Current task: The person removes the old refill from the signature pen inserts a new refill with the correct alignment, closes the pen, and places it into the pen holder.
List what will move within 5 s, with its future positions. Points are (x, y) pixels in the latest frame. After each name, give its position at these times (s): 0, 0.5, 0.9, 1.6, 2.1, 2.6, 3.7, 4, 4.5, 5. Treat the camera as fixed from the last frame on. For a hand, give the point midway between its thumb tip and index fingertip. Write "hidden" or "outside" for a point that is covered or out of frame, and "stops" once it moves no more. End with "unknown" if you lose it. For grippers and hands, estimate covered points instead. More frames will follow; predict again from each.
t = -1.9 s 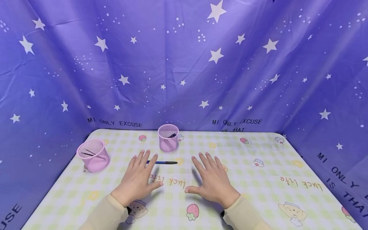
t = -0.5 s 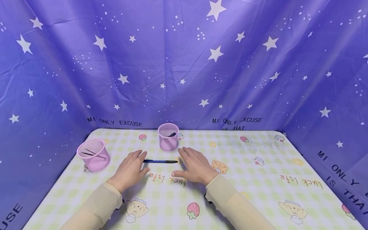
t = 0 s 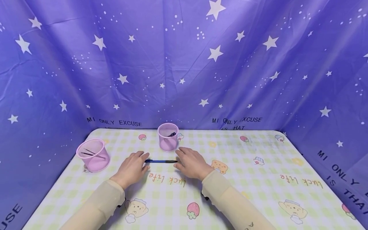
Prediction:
blue pen: (160, 161) (161, 161) (161, 162) (162, 163) (163, 164) (165, 163) (171, 163) (172, 164) (175, 164) (178, 164)
black pen tip section with refill: (171, 161) (171, 162) (170, 162) (170, 163) (170, 164) (172, 163) (179, 163) (181, 163) (184, 163) (186, 164)
left hand: (153, 161) (155, 161) (157, 162) (158, 165) (158, 166) (160, 165) (166, 165) (167, 165) (170, 166) (173, 166)
right hand: (179, 158) (175, 161) (175, 163) (175, 165) (176, 164) (179, 165) (184, 165) (185, 165) (188, 165) (191, 165)

